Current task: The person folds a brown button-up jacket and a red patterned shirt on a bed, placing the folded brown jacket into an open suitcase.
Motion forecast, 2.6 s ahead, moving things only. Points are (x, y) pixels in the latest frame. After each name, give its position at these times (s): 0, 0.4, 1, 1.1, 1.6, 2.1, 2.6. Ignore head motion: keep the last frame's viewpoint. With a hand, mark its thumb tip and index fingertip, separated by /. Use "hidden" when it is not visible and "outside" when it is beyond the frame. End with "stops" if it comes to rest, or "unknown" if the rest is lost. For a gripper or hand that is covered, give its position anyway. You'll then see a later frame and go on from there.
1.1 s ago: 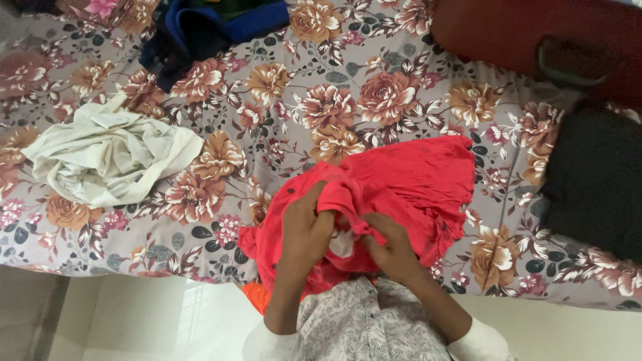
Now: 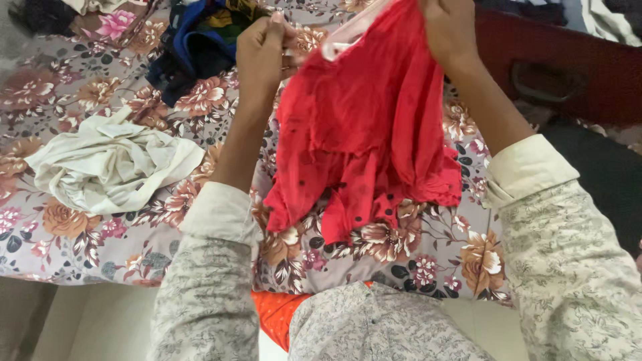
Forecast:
red patterned shirt: (361, 130) (386, 121) (426, 95) (415, 95) (414, 140) (362, 233) (354, 216)
left hand: (287, 25)/(293, 36) (384, 135)/(356, 96) (346, 128)/(351, 79) (336, 92)/(373, 74) (352, 203)/(393, 189) (325, 245)/(348, 213) (332, 225)/(320, 230)
right hand: outside/(424, 7) outside outside outside outside (416, 124)/(400, 132) (396, 214)/(402, 191)

